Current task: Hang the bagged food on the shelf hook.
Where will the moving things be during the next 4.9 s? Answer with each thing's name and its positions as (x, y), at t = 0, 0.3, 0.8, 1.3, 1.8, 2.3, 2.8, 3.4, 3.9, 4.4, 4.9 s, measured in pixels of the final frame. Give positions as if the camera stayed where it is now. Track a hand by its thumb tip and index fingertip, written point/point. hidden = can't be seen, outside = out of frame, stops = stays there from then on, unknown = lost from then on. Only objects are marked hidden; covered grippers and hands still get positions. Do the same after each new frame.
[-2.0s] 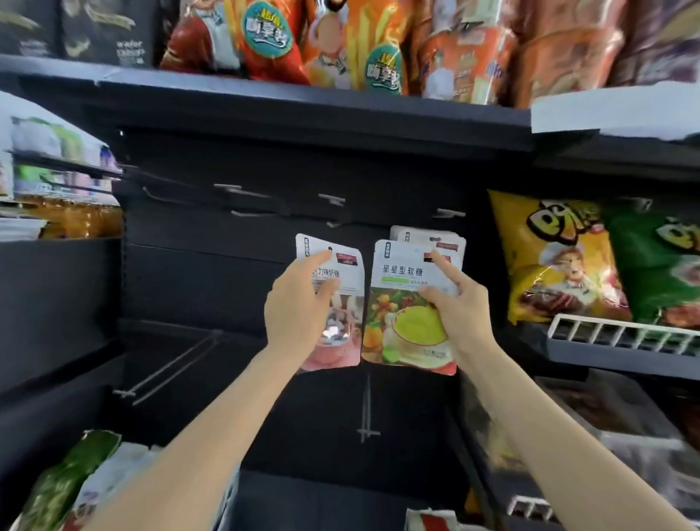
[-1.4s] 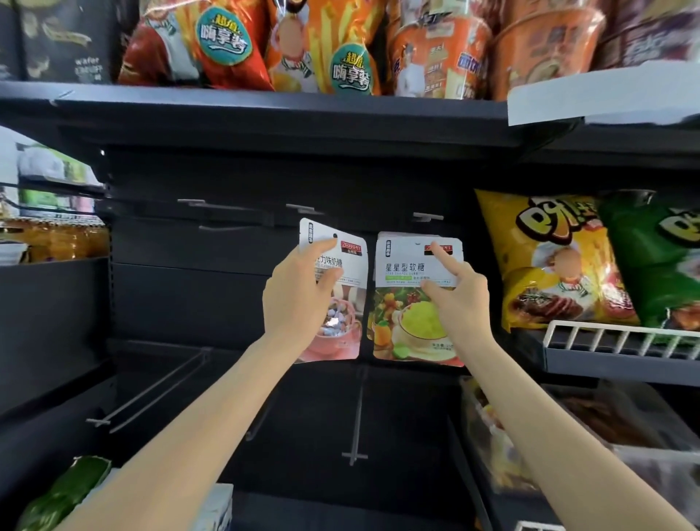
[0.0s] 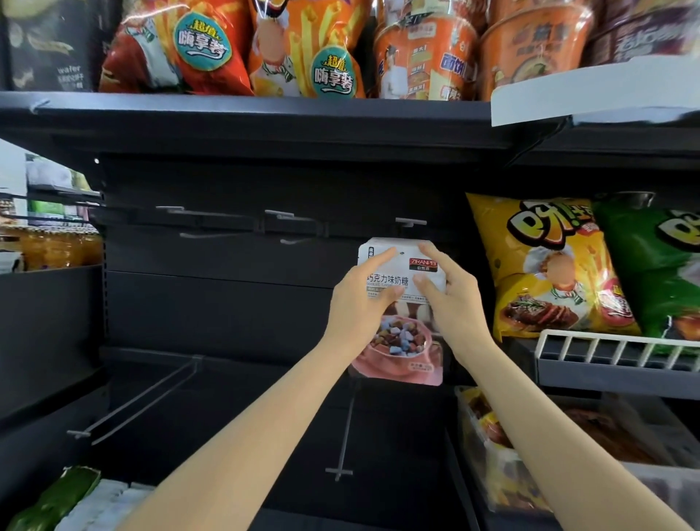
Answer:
pink and white chocolate candy pouch: (400, 314) (401, 309) (398, 301) (399, 299) (414, 298) stops
orange-edged jelly bean bag: hidden hidden hidden hidden hidden hidden hidden outside outside outside (118, 350)
orange-edged jelly bean bag: hidden hidden hidden hidden hidden hidden hidden outside outside outside (92, 326)
left hand: (404, 284)/(395, 247) (405, 281)/(391, 241) (382, 292)/(390, 242) (381, 290)/(389, 242) (323, 286)/(325, 269) outside outside outside outside outside (73, 329)/(81, 323)
right hand: (417, 272)/(419, 239) (423, 268)/(429, 236) (416, 277)/(424, 238) (415, 288)/(426, 239) (349, 294)/(342, 277) outside outside outside outside outside (126, 303)/(124, 334)

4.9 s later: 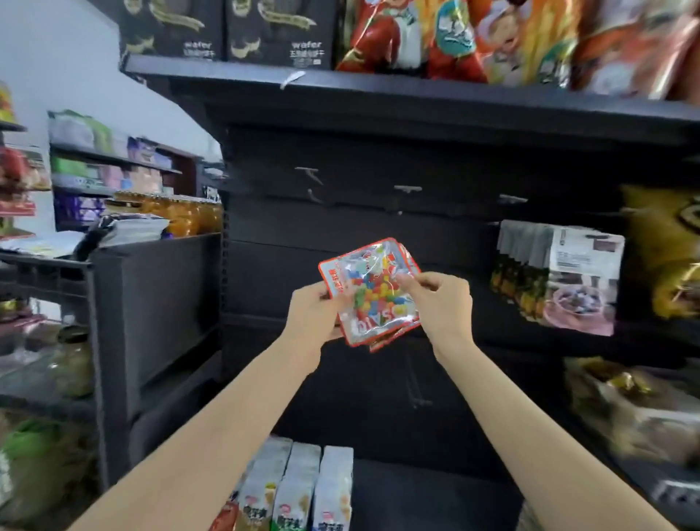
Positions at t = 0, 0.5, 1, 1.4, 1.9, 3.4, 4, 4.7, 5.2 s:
orange-edged jelly bean bag: (398, 312) (496, 257) (496, 253) (485, 251) (465, 235) hidden hidden hidden hidden
orange-edged jelly bean bag: (371, 291) (439, 271) (450, 262) (449, 262) (451, 262) (484, 248) (469, 236) stops
left hand: (354, 293)/(358, 288) (420, 239)/(421, 247) (441, 225)/(435, 226) (442, 228)/(438, 227) (447, 233)/(447, 234) (465, 236)/(466, 218) (447, 245)/(454, 214) (261, 324)/(259, 312) outside
right hand: (399, 272)/(403, 299) (507, 230)/(503, 227) (510, 217)/(504, 213) (497, 220)/(494, 206) (470, 231)/(471, 223) (504, 229)/(506, 208) (479, 232)/(488, 221) (300, 312)/(285, 303) outside

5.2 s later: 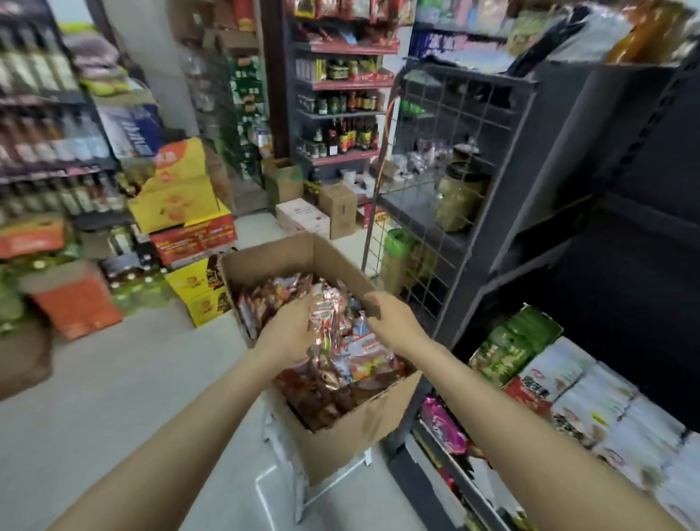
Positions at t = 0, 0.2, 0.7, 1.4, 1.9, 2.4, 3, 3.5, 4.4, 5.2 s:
orange-edged jelly bean bag: (369, 357) (350, 357) (352, 315) (634, 266) hidden hidden hidden hidden hidden hidden
orange-edged jelly bean bag: hidden (296, 350) (295, 348) (540, 240) hidden hidden hidden hidden hidden hidden
left hand: (306, 321)/(311, 307) (299, 334)/(300, 320) (306, 338)/(282, 346) (618, 166)/(582, 182) unknown
right hand: (371, 315)/(365, 293) (351, 339)/(348, 319) (364, 298)/(363, 300) (610, 209)/(617, 237) unknown

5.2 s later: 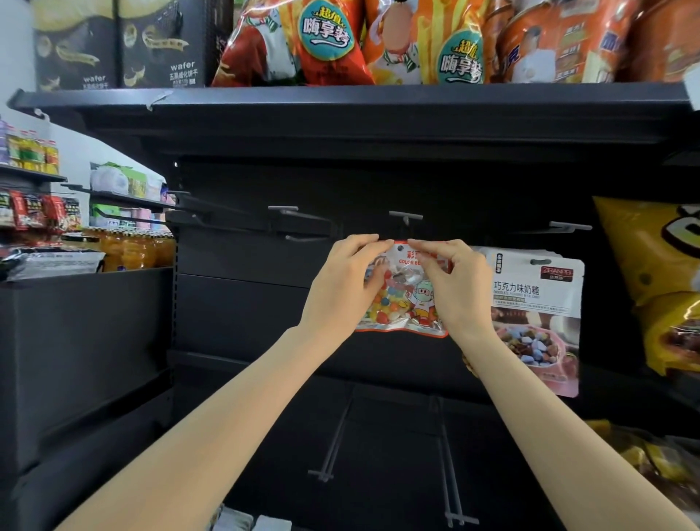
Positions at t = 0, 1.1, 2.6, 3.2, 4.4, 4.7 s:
orange-edged jelly bean bag: (402, 289) (396, 271) hidden hidden (329, 267) (329, 267)
orange-edged jelly bean bag: hidden hidden outside outside (236, 353) (330, 321)
orange-edged jelly bean bag: hidden hidden outside outside (142, 335) (243, 311)
left hand: (381, 266)/(385, 235) (377, 275)/(381, 249) outside outside (137, 325)/(137, 291) (229, 297)/(240, 260)
right hand: (421, 250)/(412, 234) (410, 283)/(414, 251) outside outside (258, 322)/(247, 327) (364, 280)/(355, 280)

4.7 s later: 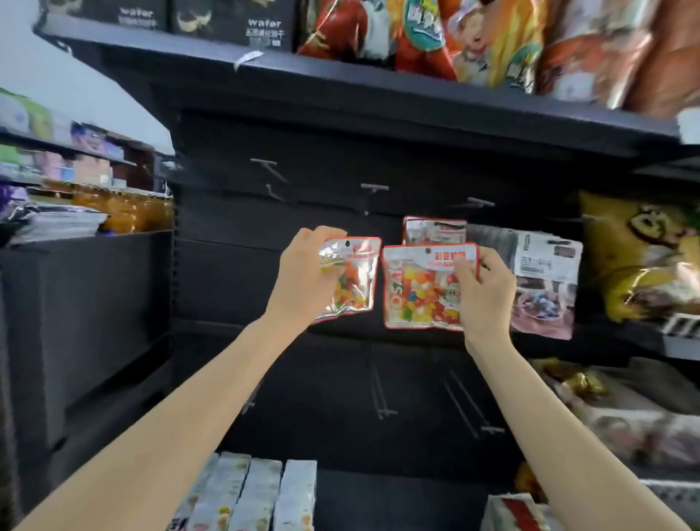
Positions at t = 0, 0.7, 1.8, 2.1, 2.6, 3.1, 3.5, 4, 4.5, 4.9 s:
orange-edged jelly bean bag: (428, 287) (462, 254) (451, 252) (439, 246) hidden hidden hidden hidden hidden hidden
orange-edged jelly bean bag: (348, 278) (388, 259) (388, 252) (388, 262) (451, 260) (442, 261) (426, 250) (428, 243) stops
left hand: (334, 265)/(343, 232) (391, 240)/(394, 210) (404, 231)/(408, 202) (403, 242)/(413, 215) (470, 239)/(469, 208) (454, 243)/(451, 215) (426, 252)/(437, 215) (412, 241)/(413, 223) (165, 348)/(168, 339) outside
right hand: (461, 254)/(456, 253) (497, 226)/(489, 233) (476, 230)/(484, 211) (454, 244)/(456, 228) (483, 226)/(482, 210) (475, 232)/(472, 212) (453, 250)/(455, 213) (440, 257)/(444, 238) (211, 341)/(193, 339) outside

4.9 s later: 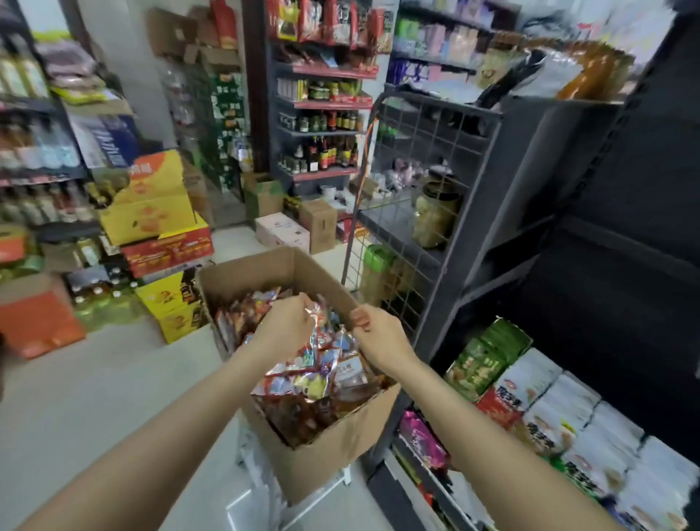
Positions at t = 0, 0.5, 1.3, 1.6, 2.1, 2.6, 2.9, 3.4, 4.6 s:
orange-edged jelly bean bag: hidden (299, 333) (309, 302) (352, 277) outside hidden hidden hidden hidden
orange-edged jelly bean bag: hidden (285, 346) (278, 308) (317, 278) (688, 201) hidden hidden hidden hidden
left hand: (306, 316)/(310, 312) (278, 344)/(274, 345) (268, 291)/(270, 291) (317, 251)/(309, 250) (672, 174)/(652, 166) unknown
right hand: (357, 326)/(350, 318) (294, 337)/(311, 319) (295, 316)/(305, 270) (335, 274)/(332, 271) outside unknown

